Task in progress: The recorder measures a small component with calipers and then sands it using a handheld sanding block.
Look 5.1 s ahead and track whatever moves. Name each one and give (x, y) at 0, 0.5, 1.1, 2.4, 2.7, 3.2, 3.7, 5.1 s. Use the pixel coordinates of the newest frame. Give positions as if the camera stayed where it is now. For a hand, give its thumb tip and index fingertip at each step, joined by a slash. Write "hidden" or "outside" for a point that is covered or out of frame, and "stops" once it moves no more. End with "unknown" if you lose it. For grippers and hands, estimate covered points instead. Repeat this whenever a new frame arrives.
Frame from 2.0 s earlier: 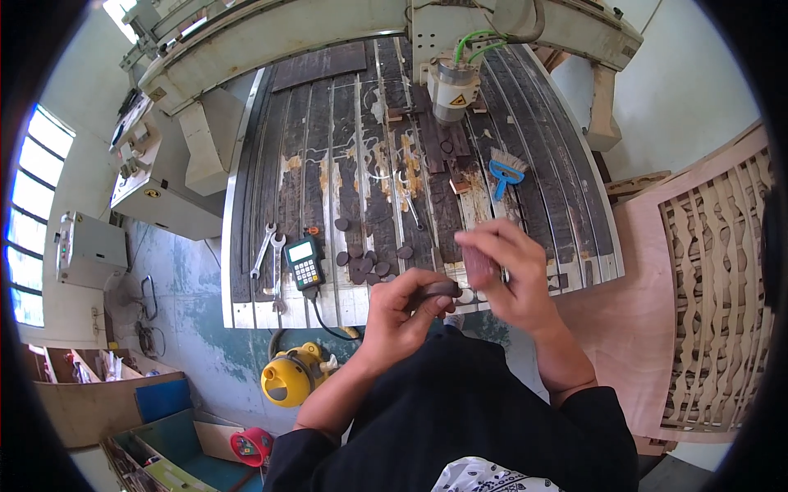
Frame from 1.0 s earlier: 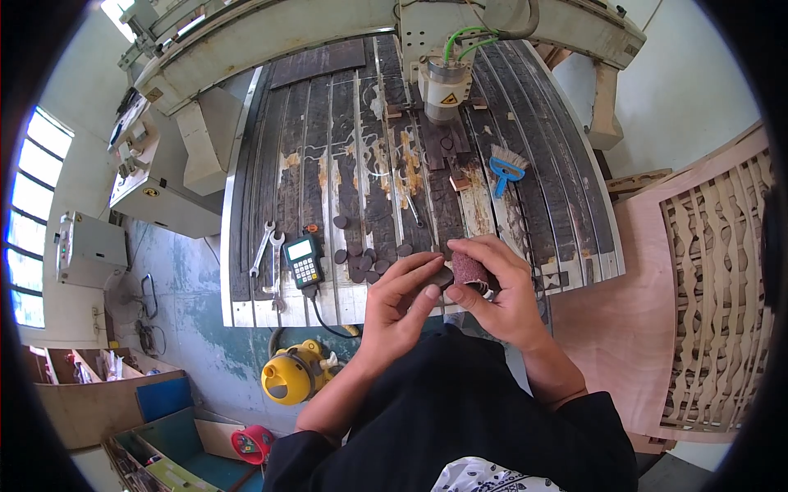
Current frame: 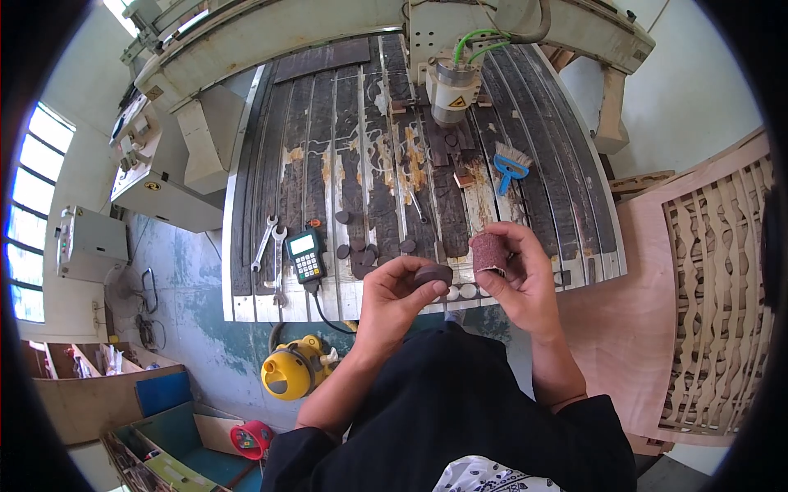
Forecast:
reddish sandpaper roll: (489, 253) (484, 272) (487, 260) (495, 256) (486, 271) (471, 277) (472, 244) (480, 241)
dark brown wooden disc: (433, 274) (438, 284) (439, 280) (452, 281) (449, 287) (435, 265) (434, 270) (437, 285)
left hand: (441, 283)/(435, 262) (442, 285)/(445, 275) (435, 276)/(442, 272) (447, 292)/(445, 277) (437, 294)/(436, 282) (440, 284)/(427, 239) (433, 273)/(436, 262) (433, 282)/(439, 272)
right hand: (479, 274)/(485, 225) (460, 282)/(467, 242) (466, 273)/(486, 219) (488, 274)/(485, 239) (458, 308)/(464, 280) (445, 302)/(449, 277) (457, 280)/(473, 225) (453, 291)/(451, 248)

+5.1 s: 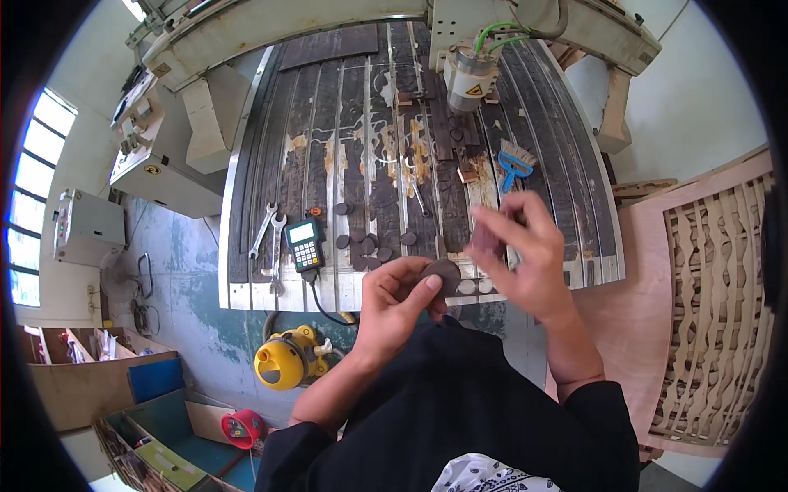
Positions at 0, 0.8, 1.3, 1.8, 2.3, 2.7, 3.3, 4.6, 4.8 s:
reddish sandpaper roll: (488, 236) (491, 239) (471, 283) (478, 262) (505, 235) (495, 263) (488, 262) (486, 257) (482, 251)
dark brown wooden disc: (441, 278) (436, 282) (437, 285) (443, 288) (449, 295) (445, 291) (440, 290) stops
left hand: (437, 276)/(443, 265) (432, 280)/(440, 274) (440, 285)/(445, 276) (442, 291)/(444, 277) (446, 300)/(447, 283) (448, 294)/(449, 276) (435, 296)/(439, 281) (433, 278)/(445, 271) (430, 276)/(442, 270)
right hand: (457, 286)/(459, 241) (472, 268)/(485, 215) (459, 292)/(467, 255) (454, 281)/(464, 257) (475, 244)/(486, 222) (476, 279)/(482, 245) (456, 298)/(471, 272) (452, 292)/(467, 246) (447, 295)/(457, 252)

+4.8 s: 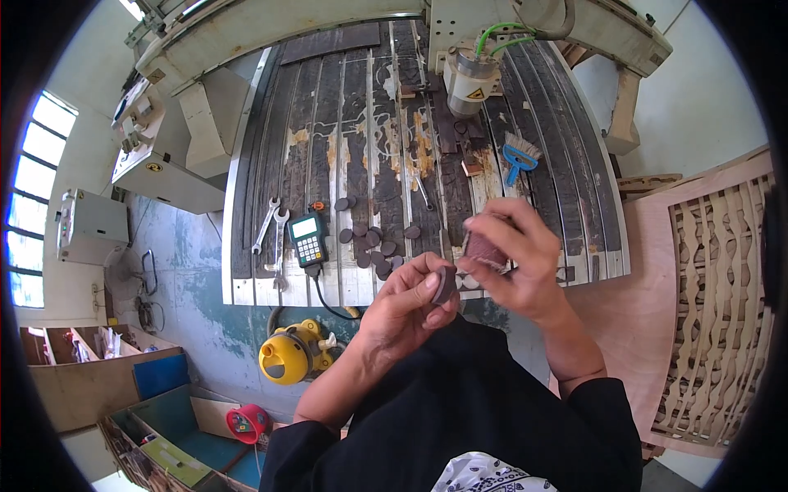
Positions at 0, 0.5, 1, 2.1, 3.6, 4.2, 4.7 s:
reddish sandpaper roll: (486, 250) (475, 284) (512, 238) (470, 255) (472, 281) (501, 240) (494, 252)
left hand: (433, 275)/(446, 268) (435, 275)/(447, 271) (432, 266)/(451, 263) (446, 282)/(448, 281) (441, 290)/(437, 284) (448, 292)/(448, 292) (452, 287)/(452, 291)
right hand: (450, 294)/(461, 251) (447, 312)/(453, 270) (476, 257)/(493, 217) (453, 273)/(464, 233) (459, 271)/(464, 239) (530, 224)/(495, 211) (509, 254)/(481, 220)

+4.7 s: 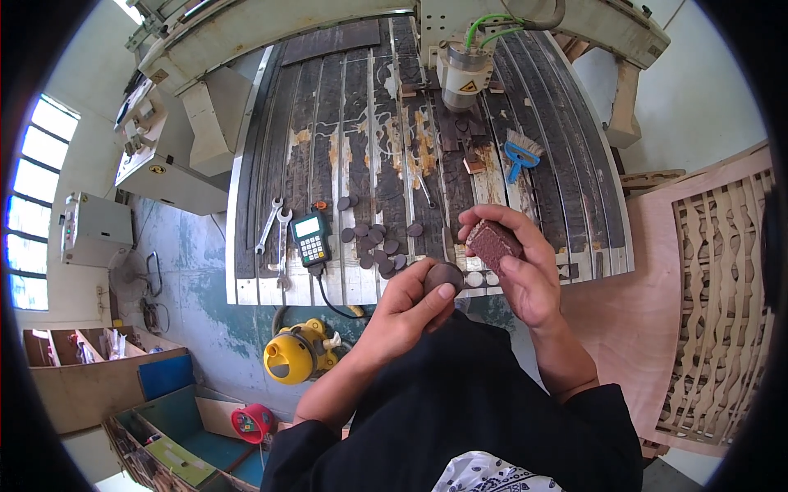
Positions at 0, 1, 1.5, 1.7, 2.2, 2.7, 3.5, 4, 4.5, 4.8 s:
reddish sandpaper roll: (494, 246) (460, 256) (454, 272) (463, 276) (486, 272) (506, 253) (521, 251) (516, 281) (499, 314) (493, 333)
dark brown wooden disc: (443, 279) (432, 276) (426, 285) (432, 286) (447, 287) (451, 295) (437, 284) (354, 255) hidden hidden
left hand: (453, 282)/(452, 286) (444, 277)/(434, 271) (439, 292)/(445, 262) (443, 299)/(451, 267) (458, 299)/(459, 282) (462, 296)/(455, 295) (443, 283)/(436, 287) (359, 257)/(355, 246) (380, 255)/(380, 246) (418, 237)/(416, 227)
right hand: (509, 247)/(480, 214) (447, 275)/(446, 232) (437, 301)/(429, 257) (431, 304)/(435, 269) (451, 283)/(455, 261) (466, 262)/(468, 242) (480, 239)/(485, 219) (495, 270)/(496, 271) (485, 302)/(486, 306) (480, 320)/(484, 324)

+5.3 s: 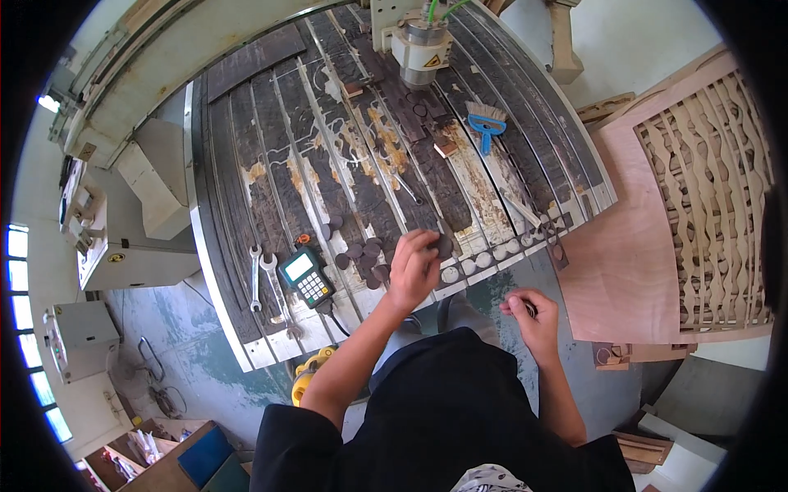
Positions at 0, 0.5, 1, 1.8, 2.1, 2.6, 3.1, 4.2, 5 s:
reddish sandpaper roll: (528, 307) (506, 281) (509, 267) (520, 245) (515, 249) (537, 221) (543, 228) (532, 260) (536, 249)
dark brown wooden disc: (441, 246) (468, 283) (478, 276) (506, 273) (507, 271) (515, 272) (519, 266) (548, 289) (487, 293)
left hand: (436, 252)/(434, 248) (445, 274)/(442, 266) (476, 274)/(470, 262) (486, 266)/(484, 254) (486, 267)/(484, 254) (489, 267)/(482, 256) (499, 268)/(491, 254) (487, 283)/(499, 273) (476, 276)/(458, 283)
right hand: (511, 299)/(509, 299) (478, 283)/(476, 276) (486, 273)/(486, 264) (500, 251)/(505, 227) (507, 246)/(512, 224) (521, 224)/(522, 199) (529, 248)/(524, 213) (514, 267)/(524, 240) (523, 254)/(521, 235)

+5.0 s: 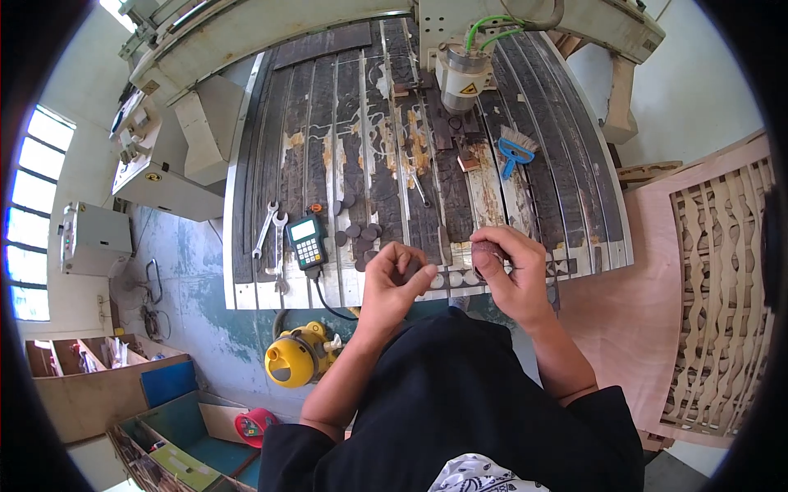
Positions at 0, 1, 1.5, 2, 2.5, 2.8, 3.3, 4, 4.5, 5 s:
reddish sandpaper roll: (488, 256) (475, 253) (472, 275) (494, 247) (495, 250) (496, 253) (465, 307) (464, 299) (474, 291) (505, 248)
dark brown wooden disc: (410, 269) (438, 277) (437, 276) (441, 286) (438, 279) (439, 279) hidden hidden (445, 286) (450, 277)
left hand: (430, 269)/(411, 269) (441, 278)/(438, 259) (439, 278)/(439, 262) (440, 292)/(442, 269) (440, 278)/(438, 264) (439, 281)/(438, 266) (436, 283)/(436, 274) (435, 277)/(443, 277) (437, 277)/(447, 274) (443, 274)/(443, 261)
right hand: (470, 255)/(478, 239) (454, 273)/(468, 238) (451, 261)/(465, 234) (468, 248)/(483, 220) (469, 275)/(487, 224) (470, 277)/(494, 222) (445, 307)/(456, 262) (442, 308)/(452, 267) (448, 296)/(462, 250) (476, 275)/(489, 221)

